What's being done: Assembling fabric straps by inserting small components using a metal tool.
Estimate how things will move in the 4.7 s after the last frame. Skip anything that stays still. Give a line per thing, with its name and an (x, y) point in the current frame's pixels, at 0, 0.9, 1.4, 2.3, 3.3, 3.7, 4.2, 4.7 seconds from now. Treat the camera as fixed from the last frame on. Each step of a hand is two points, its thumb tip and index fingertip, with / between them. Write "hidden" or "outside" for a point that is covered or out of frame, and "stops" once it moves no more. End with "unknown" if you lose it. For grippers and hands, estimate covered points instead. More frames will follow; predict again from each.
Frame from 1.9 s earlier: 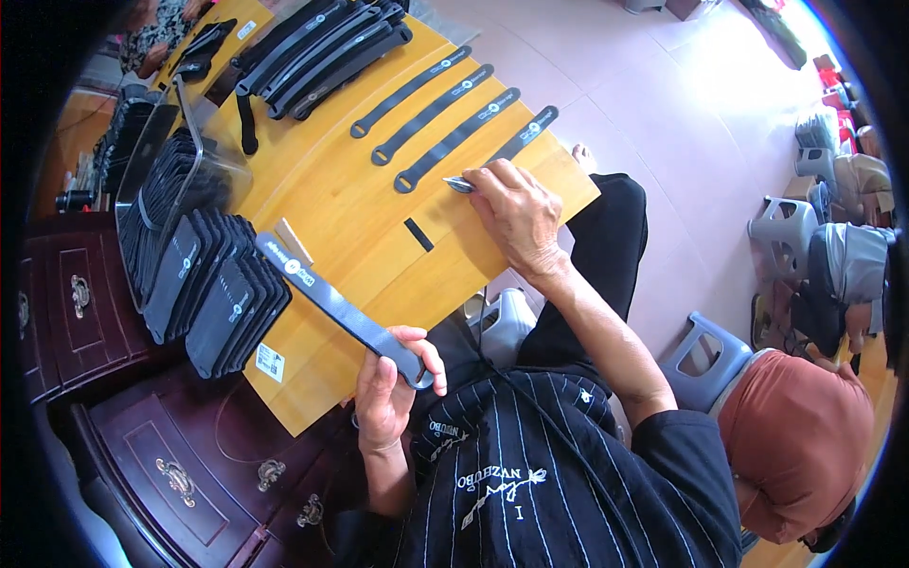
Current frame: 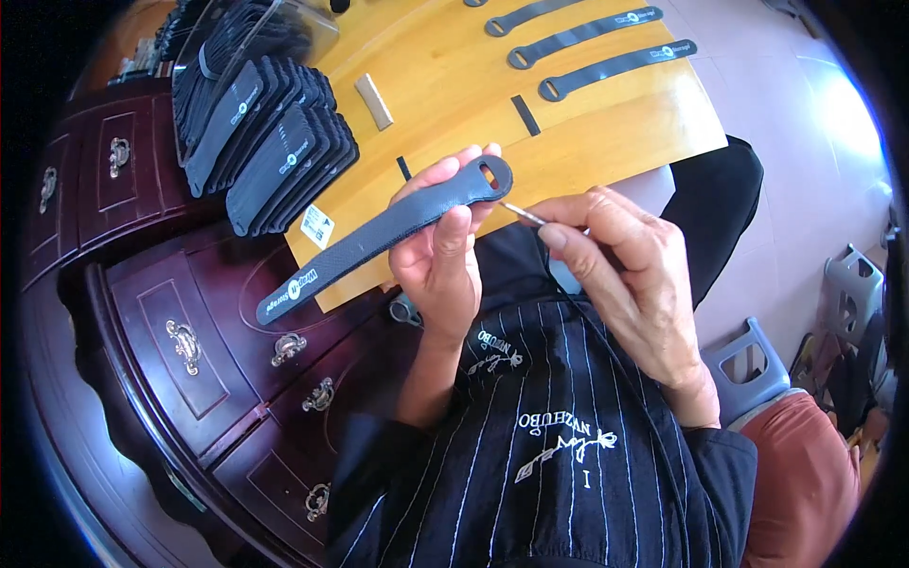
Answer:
small metal tool: (527, 216) (520, 208) (531, 202) (529, 173) (556, 181) (564, 125) (592, 182) hidden
dark fabric strap with white logo: (386, 231) (398, 246) (441, 275) (481, 281) (434, 181) (529, 115) (533, 100) (626, 234)
dark fabric strap with slotted end: hidden hidden hidden hidden (562, 203) (563, 168) (562, 195) (733, 135)
left hand: (461, 207)/(447, 161) (477, 211)/(457, 162) (507, 209)/(479, 175) (523, 197)/(508, 176) (558, 214)/(559, 191) (547, 227)/(573, 227) (504, 170)/(546, 210) (571, 286)/(561, 329)
right hand: (556, 240)/(548, 219) (549, 222)/(522, 208) (560, 216)/(523, 198) (549, 188)/(544, 171) (588, 202)/(586, 182) (595, 146)/(594, 130) (548, 211)/(553, 128) (785, 99)/(776, 98)

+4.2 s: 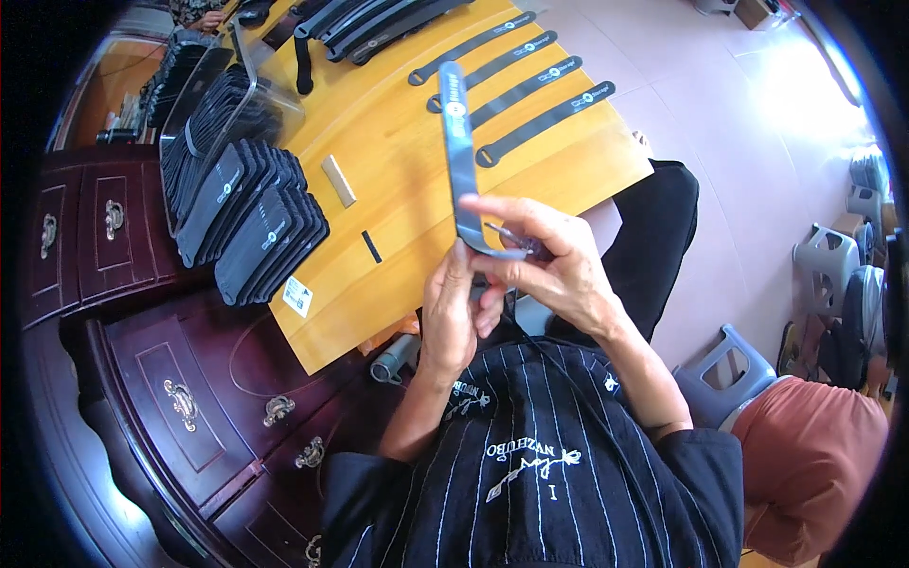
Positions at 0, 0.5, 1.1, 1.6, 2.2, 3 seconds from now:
small metal tool: (511, 237) hidden hidden hidden (565, 243) (478, 261)
dark fabric strap with white logo: (462, 173) (557, 275) (346, 157) (343, 118) (344, 127) (344, 127)
dark fabric strap with slotted end: (491, 251) (656, 159) (758, 240) (713, 247) (526, 259) (430, 304)
left hand: (442, 238)/(484, 266) (514, 328)/(514, 367) (357, 178)/(362, 182) (358, 134)/(346, 145) (434, 178)/(424, 166) (385, 329)/(370, 295)
right hand: (478, 268)/(473, 198) (700, 109)/(693, 111) (790, 249)/(788, 257) (756, 249)/(744, 236) (553, 254)/(558, 235) (475, 318)/(468, 270)

